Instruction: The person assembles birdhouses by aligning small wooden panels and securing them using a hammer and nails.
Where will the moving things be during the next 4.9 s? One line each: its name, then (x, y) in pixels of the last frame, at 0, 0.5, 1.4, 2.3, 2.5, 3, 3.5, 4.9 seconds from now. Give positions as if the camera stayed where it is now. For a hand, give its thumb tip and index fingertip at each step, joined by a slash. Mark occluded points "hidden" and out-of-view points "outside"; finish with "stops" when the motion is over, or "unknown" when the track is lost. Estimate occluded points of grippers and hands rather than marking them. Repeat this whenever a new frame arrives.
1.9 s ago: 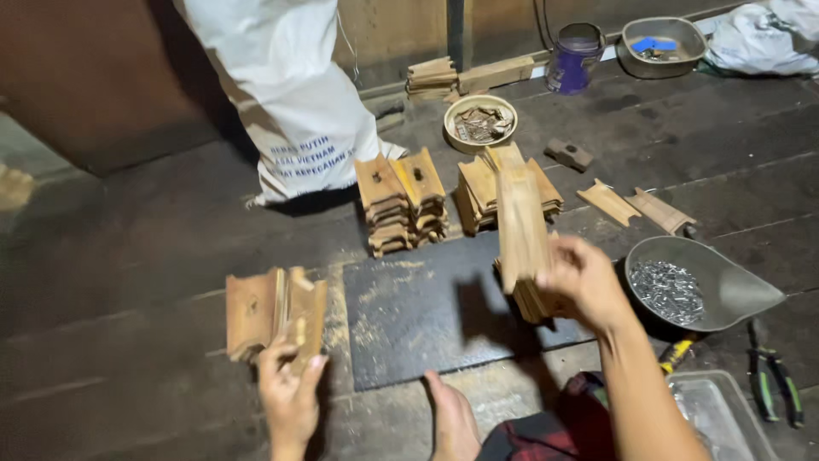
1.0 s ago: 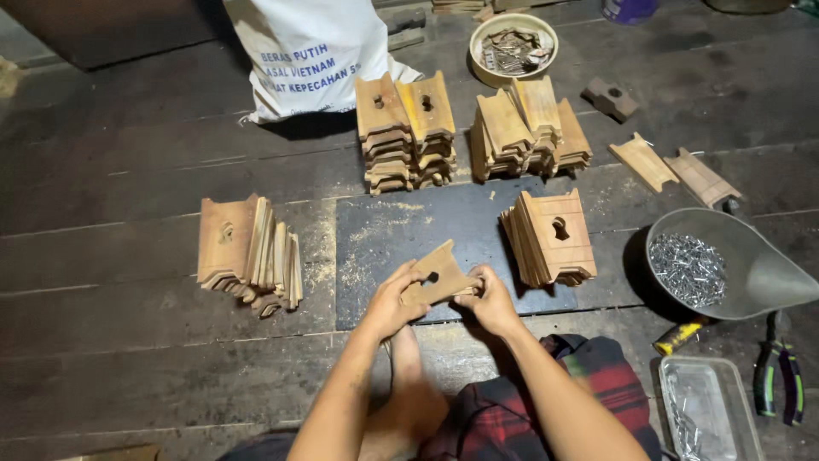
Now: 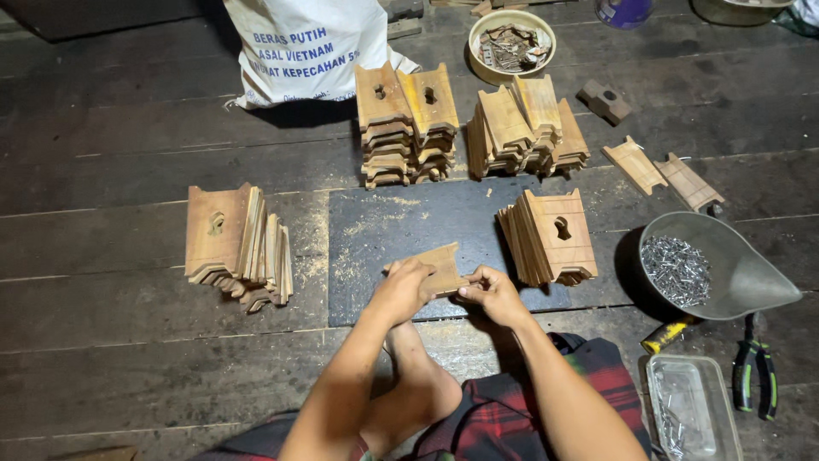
left hand: (431, 298)/(435, 272) (431, 303)/(434, 280) (426, 302)/(431, 283) (429, 299)/(430, 281) (428, 300)/(426, 289) (427, 299)/(425, 287) (427, 300)/(425, 286) (430, 300)/(433, 285)
right hand: (459, 293)/(464, 284) (459, 294)/(467, 284) (474, 305)/(481, 281) (662, 405)/(664, 404) (663, 407)/(664, 408) (667, 409)/(672, 410) (585, 347)/(587, 340) (454, 286)/(456, 275)

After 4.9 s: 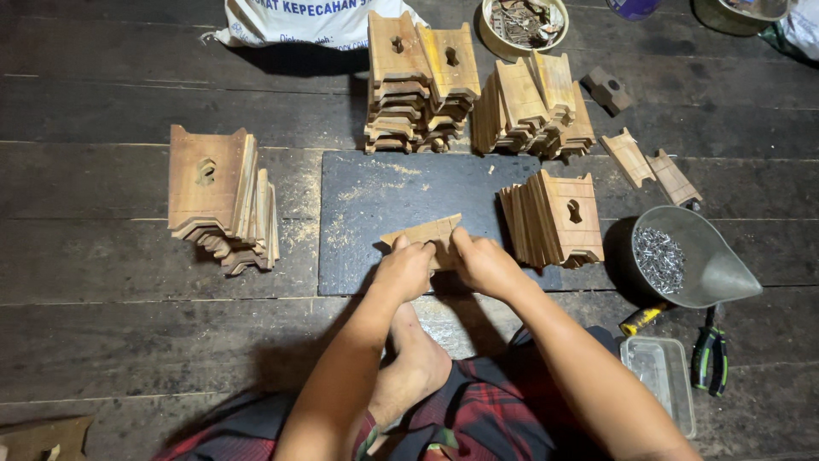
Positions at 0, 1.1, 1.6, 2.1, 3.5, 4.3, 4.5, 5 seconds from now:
wooden panel with keyhole cutout: (426, 243) (430, 243) (322, 291) (404, 249) (425, 246) stops
claw hammer with red and black handle: hidden hidden hidden outside (490, 285) (482, 282) (478, 284) (485, 284)
left hand: (427, 275)/(430, 259) (424, 271)/(429, 259) (334, 314)/(325, 291) (410, 276)/(407, 263) (422, 274)/(431, 261) (422, 274)/(433, 258) (422, 275)/(429, 263) (422, 275)/(431, 256)
right hand: (459, 262)/(461, 250) (556, 313)/(570, 298) (549, 359)/(566, 349) outside (485, 310)/(489, 268) (478, 307)/(478, 268) (479, 312)/(479, 272) (479, 315)/(482, 285)

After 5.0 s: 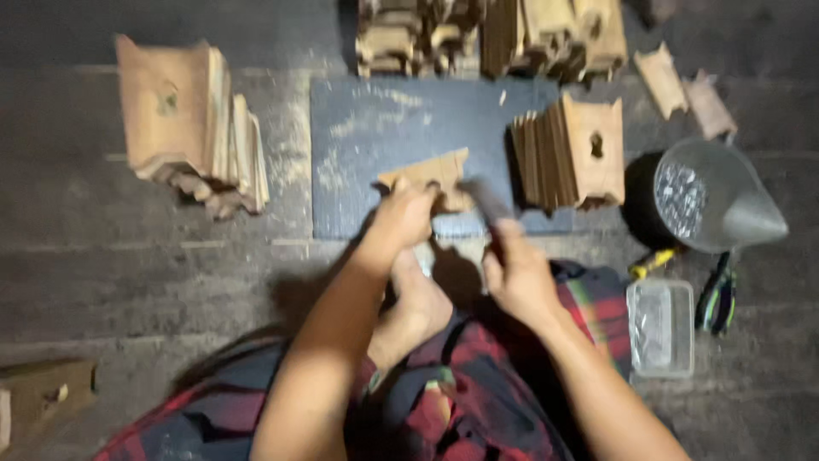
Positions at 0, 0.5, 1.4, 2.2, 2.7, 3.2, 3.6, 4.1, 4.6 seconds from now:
claw hammer with red and black handle: (494, 223) (498, 220) (491, 223) (480, 227) (469, 294) (456, 304) stops
left hand: (426, 213)/(435, 193) (427, 220)/(434, 193) (425, 212)/(436, 195) (428, 216)/(438, 199) (417, 213)/(432, 187) (398, 215)/(398, 193) (385, 212)/(398, 204) (385, 219)/(394, 210) (387, 221)/(385, 193)
right hand: (486, 255)/(491, 224) (489, 258)/(495, 229) (483, 258)/(494, 229) (477, 262)/(472, 225) (468, 312)/(470, 305) (637, 321)/(635, 308) (627, 326)/(626, 320) (632, 329)/(642, 326) (665, 326)/(666, 326)

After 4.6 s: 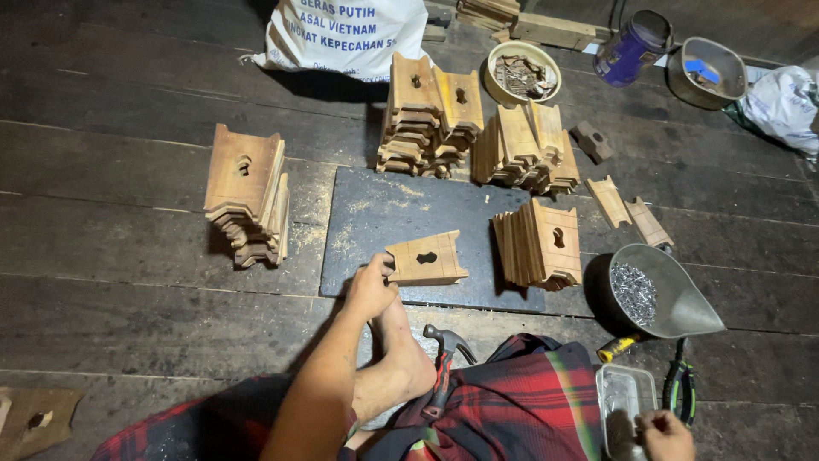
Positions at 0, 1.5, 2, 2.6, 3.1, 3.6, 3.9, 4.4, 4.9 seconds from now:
claw hammer with red and black handle: (443, 366) (443, 366) (443, 366) (443, 366) (443, 366) (458, 367) (449, 355) (445, 285) (434, 290)
left hand: (391, 286)/(392, 262) (401, 281)/(396, 270) (403, 280)/(397, 273) (400, 283)/(400, 277) (401, 277)/(407, 268) (415, 280)/(412, 278) (415, 279)/(411, 279) (413, 282)/(415, 276) (409, 285)/(414, 279)
right hand: (639, 417)/(640, 417) (428, 274)/(423, 272) (419, 280)/(417, 267) (411, 283)/(412, 272) (440, 333)/(458, 330) (457, 366)/(459, 368) (456, 381)/(451, 354) (443, 308)/(446, 272) (434, 316)/(431, 278)

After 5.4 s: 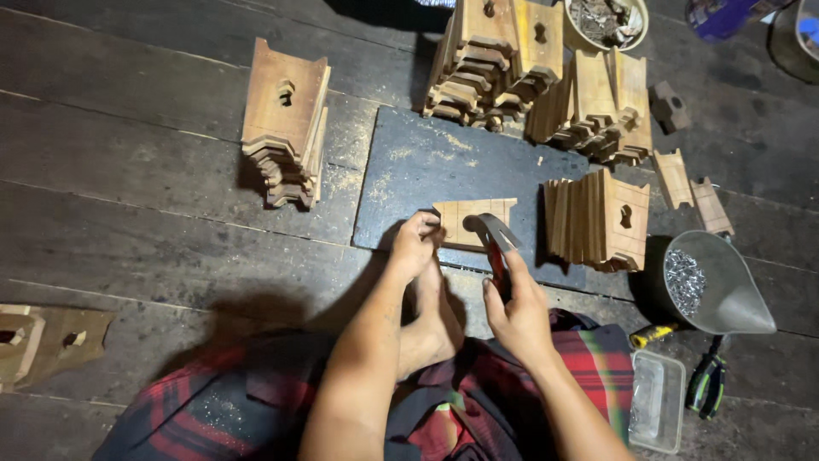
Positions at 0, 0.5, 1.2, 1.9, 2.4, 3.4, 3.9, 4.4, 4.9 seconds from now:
claw hammer with red and black handle: (496, 256) (479, 256) (499, 256) (481, 258) (478, 258) (496, 325) (476, 329) stops
left hand: (443, 232)/(442, 220) (435, 236)/(440, 229) (438, 236)/(442, 228) (439, 236)/(441, 232) (436, 239)/(441, 238) (460, 245)/(459, 219) (458, 247)/(445, 201) (466, 238)/(436, 194) (475, 226)/(444, 214)
right hand: (490, 285)/(502, 248) (475, 283)/(477, 241) (488, 279)/(500, 244) (478, 287)/(478, 249) (483, 296)/(482, 249) (531, 331)/(537, 312) (614, 385)/(619, 393) (632, 375)/(629, 371) (624, 386)/(630, 393)

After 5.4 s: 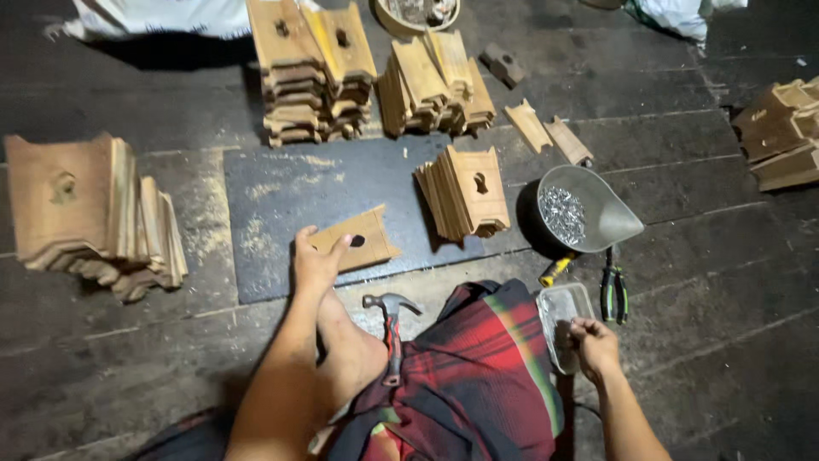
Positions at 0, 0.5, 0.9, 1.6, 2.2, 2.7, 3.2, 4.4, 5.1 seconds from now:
claw hammer with red and black handle: (392, 334) (392, 334) (392, 334) (392, 334) (392, 334) (392, 334) (406, 325) (402, 271) (386, 271)
right hand: (571, 325)/(574, 320) (558, 328)/(561, 320) (518, 325)/(517, 318) (379, 254)/(381, 248) (371, 255)/(373, 247) (355, 255)/(349, 246) (393, 322)/(396, 323) (396, 301)/(397, 283) (394, 298)/(382, 261)

